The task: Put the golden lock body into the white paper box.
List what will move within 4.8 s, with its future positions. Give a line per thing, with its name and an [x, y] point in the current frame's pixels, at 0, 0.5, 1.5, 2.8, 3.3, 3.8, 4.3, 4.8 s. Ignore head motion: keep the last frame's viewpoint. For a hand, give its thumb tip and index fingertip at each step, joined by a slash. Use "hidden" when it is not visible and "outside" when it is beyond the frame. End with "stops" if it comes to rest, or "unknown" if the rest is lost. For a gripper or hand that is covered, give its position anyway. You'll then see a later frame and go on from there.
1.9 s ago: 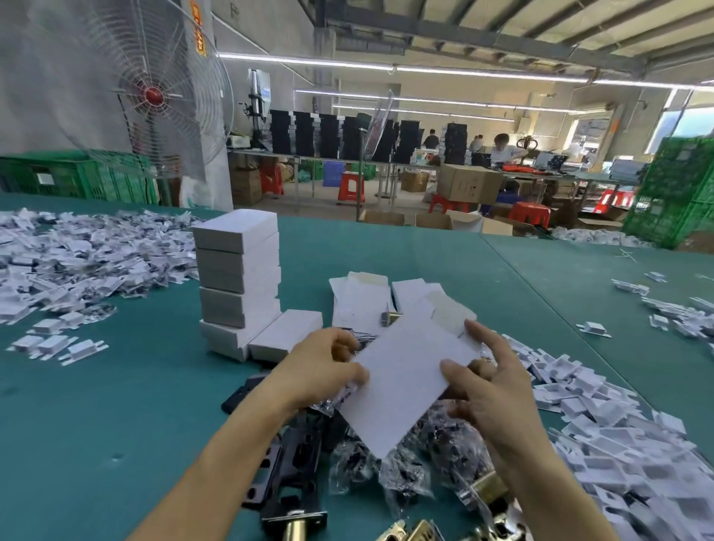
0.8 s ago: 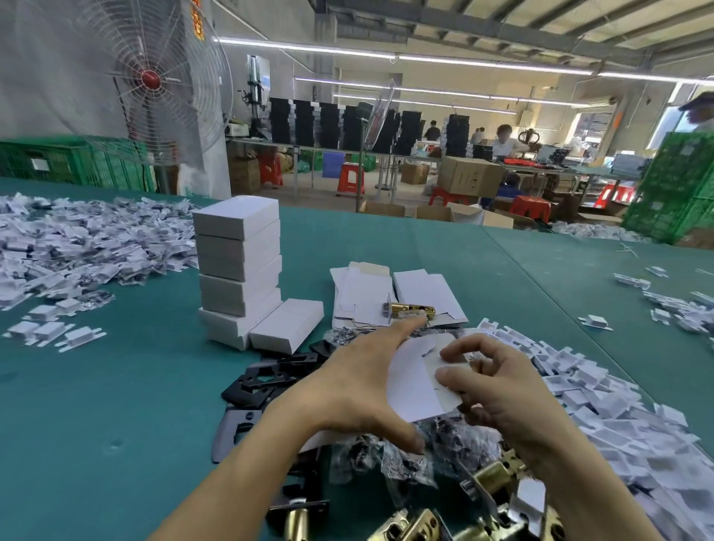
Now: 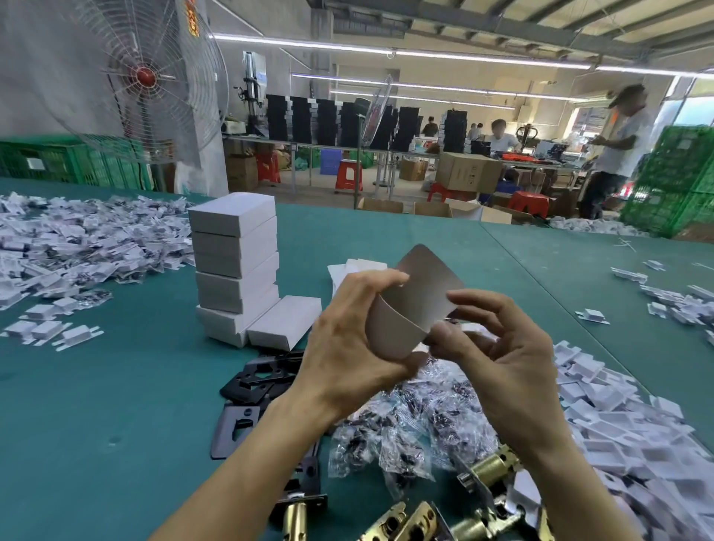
white paper box: [408, 310] [409, 313] [410, 336] [393, 342] [392, 340] [385, 347] [391, 334] [388, 329]
left hand: [427, 354]/[407, 271] [415, 353]/[391, 304] [427, 373]/[417, 278] [432, 348]/[408, 289] [437, 348]/[404, 279] [422, 364]/[389, 298] [423, 357]/[401, 282] [421, 348]/[395, 284]
right hand: [437, 329]/[442, 297] [420, 336]/[405, 312] [437, 321]/[434, 292] [431, 340]/[426, 316] [427, 325]/[421, 312] [418, 332]/[416, 324] [429, 321]/[432, 308] [417, 336]/[422, 318]

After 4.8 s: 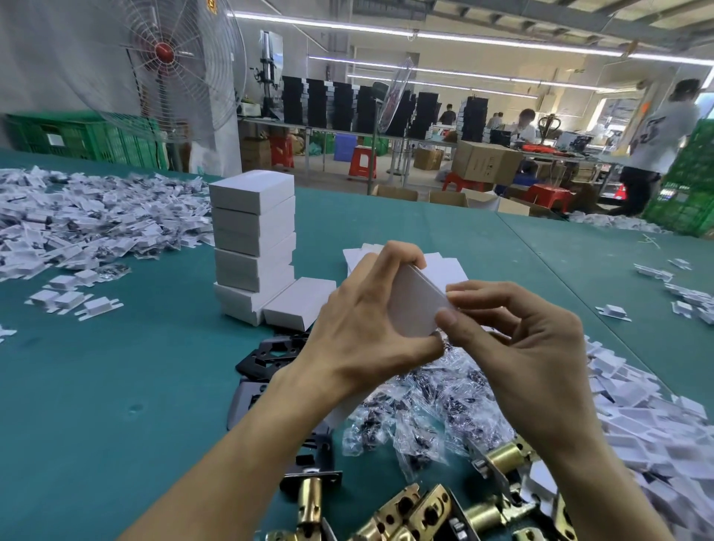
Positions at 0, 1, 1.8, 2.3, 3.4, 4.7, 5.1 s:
white paper box: [413, 310] [410, 373] [441, 258] [341, 255] [338, 239] [359, 265] [374, 270]
black strike plate: hidden hidden hidden hidden [316, 408] [435, 377] [422, 387]
left hand: [446, 332]/[421, 265] [438, 316]/[435, 284] [385, 245]/[389, 282] [380, 261]/[341, 241] [371, 271]/[330, 232] [381, 285]/[384, 274] [407, 294]/[395, 241]
right hand: [444, 317]/[449, 300] [467, 308]/[455, 292] [470, 304]/[504, 244] [387, 376]/[382, 345] [306, 436]/[317, 384] [436, 370]/[428, 346] [519, 448]/[485, 435]

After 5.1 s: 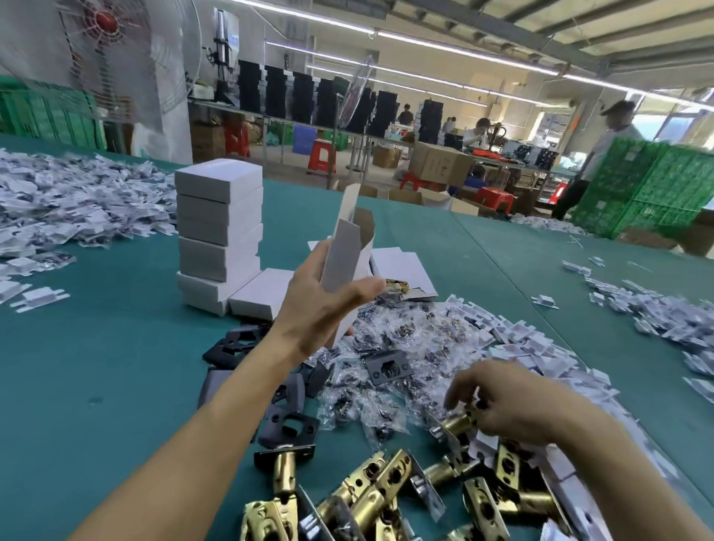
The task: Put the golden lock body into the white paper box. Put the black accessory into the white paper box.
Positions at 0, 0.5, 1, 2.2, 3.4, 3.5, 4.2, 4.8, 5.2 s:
white paper box: [348, 259] [376, 280] [387, 289] [353, 240] [389, 285] [385, 283] [362, 260] [374, 267] [368, 271]
golden lock body: [457, 425] [467, 348] [405, 258] hidden hidden hidden hidden hidden hidden
black strike plate: [386, 367] [386, 367] [386, 367] [386, 367] [386, 367] [386, 367] [378, 349] [387, 238] [376, 251]
left hand: [379, 280]/[366, 233] [386, 311]/[380, 282] [407, 320]/[391, 288] [392, 293]/[383, 279] [398, 319]/[380, 320] [393, 317]/[376, 318] [370, 293]/[349, 288] [384, 304]/[373, 289] [387, 306]/[373, 292]
right hand: [469, 415]/[441, 407] [444, 349]/[447, 344] [410, 254]/[424, 253] [487, 378]/[481, 378] [423, 250]/[419, 269] [427, 246]/[419, 263] [384, 347]/[377, 337] [408, 227]/[401, 216] [381, 245]/[369, 243]

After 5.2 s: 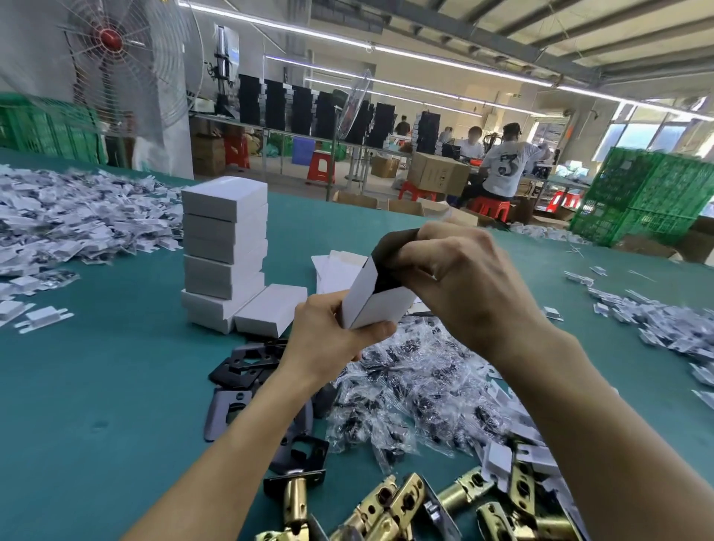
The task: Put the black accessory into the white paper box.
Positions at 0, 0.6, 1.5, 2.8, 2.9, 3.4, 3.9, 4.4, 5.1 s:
white paper box: [376, 290] [365, 270] [386, 304] [396, 325] [402, 341] [400, 376] [399, 382] stops
small clear bag of screws: hidden [440, 400] [407, 279] hidden hidden hidden hidden hidden hidden
left hand: [395, 325]/[382, 311] [382, 311]/[365, 301] [395, 352]/[384, 331] [404, 364]/[402, 342] [410, 381]/[409, 358] [414, 356]/[389, 314] [415, 363]/[399, 354] [414, 341]/[387, 326] [409, 349]/[402, 332]
right hand: [391, 266]/[378, 263] [423, 401]/[428, 373] [420, 278]/[416, 260] [434, 310]/[441, 276] [440, 327]/[436, 293] [431, 354]/[418, 356] [443, 333]/[444, 322] [427, 348]/[424, 336] [419, 360]/[419, 351]

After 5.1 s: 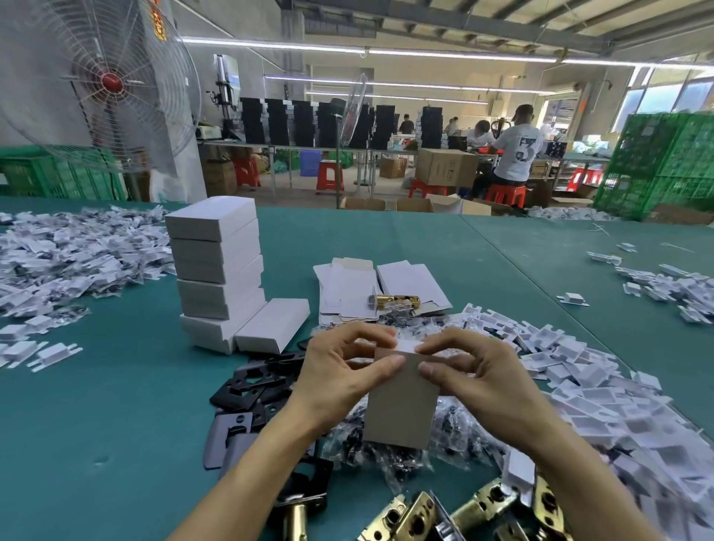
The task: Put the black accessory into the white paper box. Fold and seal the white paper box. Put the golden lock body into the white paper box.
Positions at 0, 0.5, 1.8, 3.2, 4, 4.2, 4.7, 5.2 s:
white paper box: [403, 396] [402, 326] [277, 308] [268, 311] stops
flat white box blank: hidden [347, 287] [347, 287] [361, 272] [371, 297] [419, 364] [405, 361] [369, 382]
flat white box blank: hidden hidden hidden hidden [369, 235] [661, 310] stops
left hand: [403, 356]/[395, 338] [412, 331]/[374, 306] [289, 324]/[247, 299] [355, 300]/[335, 282] [335, 292]/[342, 308] [378, 364]/[376, 378] [441, 343]/[382, 294] [403, 363]/[404, 354]
right hand: [418, 366]/[415, 356] [445, 329]/[443, 321] [415, 356]/[407, 348] [416, 383]/[412, 389] [429, 343]/[431, 337] [431, 347]/[430, 337] [398, 360]/[386, 346] [399, 356]/[399, 299]

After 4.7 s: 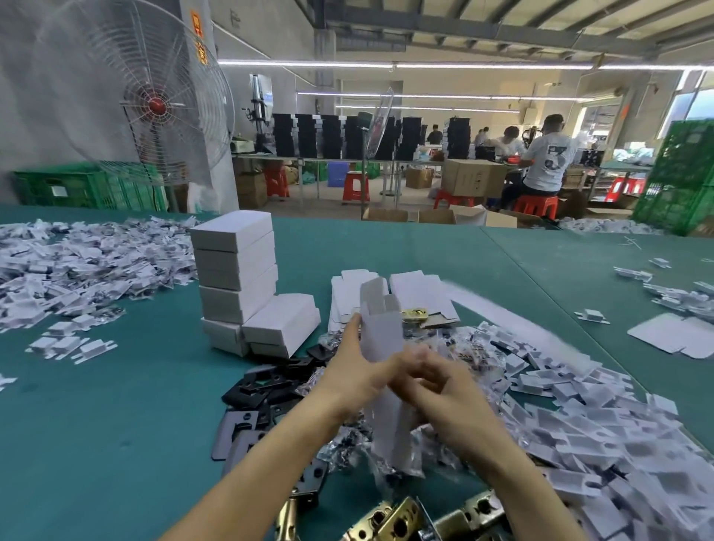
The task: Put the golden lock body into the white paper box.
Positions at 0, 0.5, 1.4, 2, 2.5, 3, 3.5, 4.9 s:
flat white box blank: [386, 368] [351, 386] [316, 370] [295, 325] [362, 305] [363, 311] [361, 309] [358, 304]
golden lock body: [414, 316] [414, 316] [414, 316] [394, 314] [397, 304] [401, 293] [384, 293] hidden
left hand: [429, 354]/[382, 305] [392, 371]/[399, 363] [347, 316]/[355, 336] [326, 289]/[333, 298] [390, 312]/[365, 284] [387, 326]/[366, 308] [386, 327]/[365, 309] [410, 347]/[344, 262]
right hand: [390, 369]/[379, 354] [387, 364]/[393, 310] [427, 342]/[411, 317] [391, 320]/[392, 315] [391, 320]/[387, 313] [399, 298]/[387, 287] [383, 305]/[385, 285] [395, 305]/[388, 301]

